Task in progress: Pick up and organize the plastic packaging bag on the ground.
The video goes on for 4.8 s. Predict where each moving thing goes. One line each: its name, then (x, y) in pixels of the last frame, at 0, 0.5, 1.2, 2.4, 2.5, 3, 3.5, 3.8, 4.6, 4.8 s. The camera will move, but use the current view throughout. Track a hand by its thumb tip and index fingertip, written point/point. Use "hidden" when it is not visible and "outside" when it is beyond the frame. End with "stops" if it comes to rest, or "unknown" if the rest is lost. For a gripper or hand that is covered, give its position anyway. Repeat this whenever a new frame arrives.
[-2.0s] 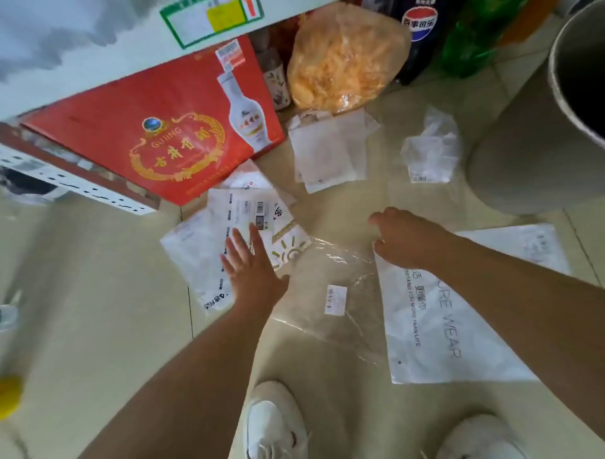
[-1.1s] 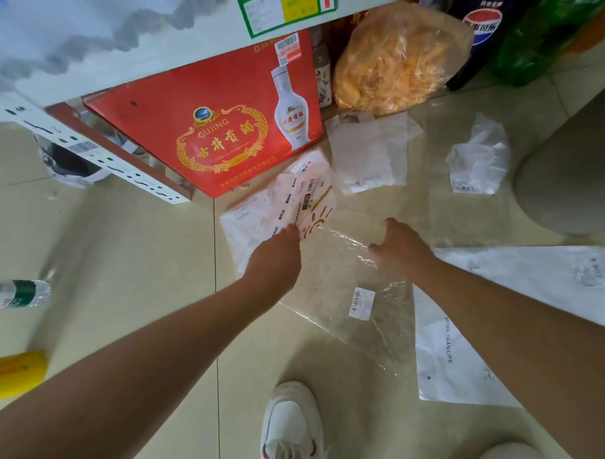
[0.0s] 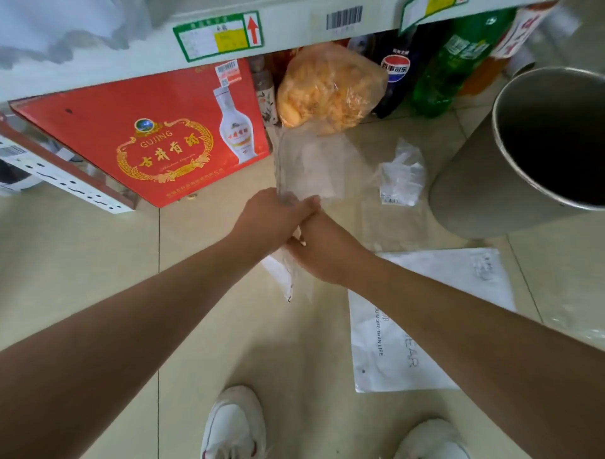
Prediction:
white printed packaging bags: (279, 251) (283, 234) (292, 237) (300, 214) (299, 218) (253, 219) (189, 192) (193, 197) (208, 219) (239, 216)
clear plastic bag with white label: (310, 194) (310, 229) (315, 237) (313, 197) hidden hidden hidden hidden hidden hidden
large white LEISURE WEAR bag: (430, 319) (430, 319) (416, 324) (356, 218) (337, 188) (301, 168) (232, 187) (237, 187) (252, 183) (275, 179)
small flat frosted bags: (321, 166) (321, 166) (321, 166) (321, 166) (321, 166) (321, 166) (321, 166) (321, 166) (328, 203) (318, 167)
left hand: (317, 197)/(302, 214) (286, 217)/(278, 224) (295, 222)/(285, 230) (299, 198)/(296, 207) (302, 192)/(303, 202) (269, 177)/(269, 184) (197, 173)/(189, 176) (200, 175)/(192, 179) (213, 175)/(213, 174) (242, 167)/(242, 169)
right hand: (287, 228)/(282, 207) (391, 272)/(404, 234) (438, 265)/(434, 251) (328, 207)/(326, 192) (305, 218)/(308, 195) (278, 208)/(270, 204) (316, 219)/(312, 191) (319, 217)/(310, 195) (329, 208)/(335, 197) (318, 181)/(323, 168)

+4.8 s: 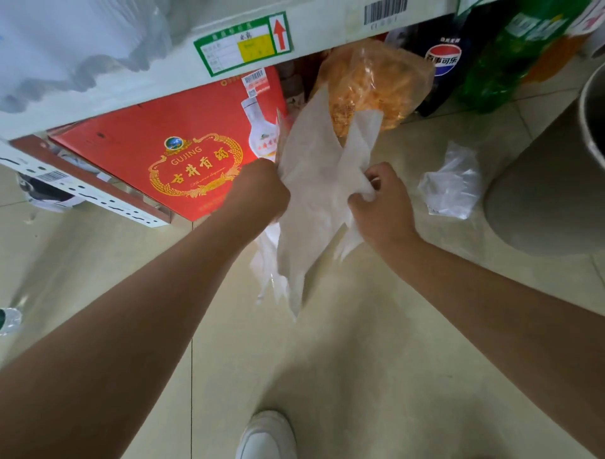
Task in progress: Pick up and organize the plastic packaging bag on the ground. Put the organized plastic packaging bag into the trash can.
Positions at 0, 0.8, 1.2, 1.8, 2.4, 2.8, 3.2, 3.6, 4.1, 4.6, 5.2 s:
white printed packaging bags: (269, 237) (313, 232) (321, 249) (331, 256) (378, 242) (391, 261) (371, 246) (414, 256) (433, 265) (425, 252) (432, 302)
large white LEISURE WEAR bag: (307, 199) (363, 183) (369, 200) (377, 212) (429, 200) (455, 232) (410, 236) (445, 269) (459, 278) (451, 263) (468, 263)
small flat frosted bags: (355, 180) (346, 216) (359, 227) (367, 234) hidden hidden hidden hidden hidden hidden hidden
crumpled translucent plastic bag: (451, 185) (451, 185) (451, 185) (446, 198) (454, 187) (502, 213) (454, 220) (494, 258) (505, 273) (497, 262) hidden
clear plastic bottle with white cap: outside outside outside outside outside outside outside outside outside (520, 282) (427, 266)
left hand: (272, 184)/(272, 186) (326, 184)/(321, 185) (337, 191)/(330, 193) (349, 195)/(344, 197) (409, 176)/(387, 182) (435, 225)/(406, 220) (386, 212)/(368, 201) (431, 244)/(415, 237) (455, 251)/(431, 232) (444, 235)/(421, 220) (474, 289)/(452, 250)
right hand: (355, 196)/(361, 181) (366, 222)/(344, 211) (401, 261)/(435, 206) (440, 235)/(437, 239) (400, 235)/(390, 258) (410, 287)/(395, 277) (453, 298)/(447, 249) outside outside outside (479, 293)/(492, 249)

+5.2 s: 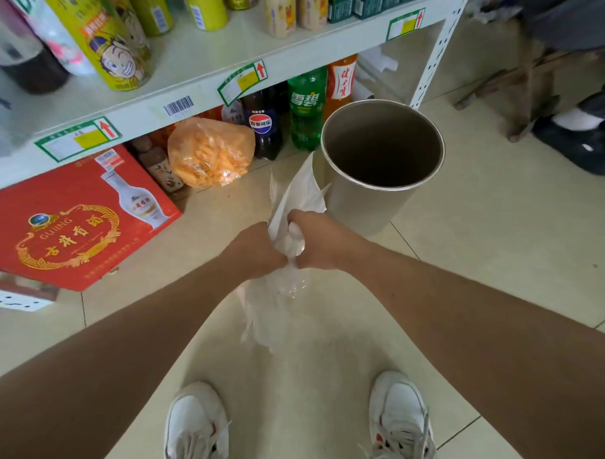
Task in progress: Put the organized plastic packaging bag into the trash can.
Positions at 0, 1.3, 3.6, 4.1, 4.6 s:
white printed packaging bags: (269, 279) (274, 248) hidden hidden (302, 224)
large white LEISURE WEAR bag: (284, 246) (288, 225) hidden hidden (286, 232)
clear plastic bottle with white cap: (295, 265) (278, 244) hidden hidden hidden
gray metal trash can: (378, 163) (378, 163) (303, 253) (308, 245) (313, 242)
left hand: (288, 261)/(279, 242) (296, 242)/(262, 217) unknown
right hand: (294, 263)/(293, 233) (377, 208)/(368, 191) (354, 326)/(352, 331) (345, 299)/(339, 301) (344, 310)/(340, 286)

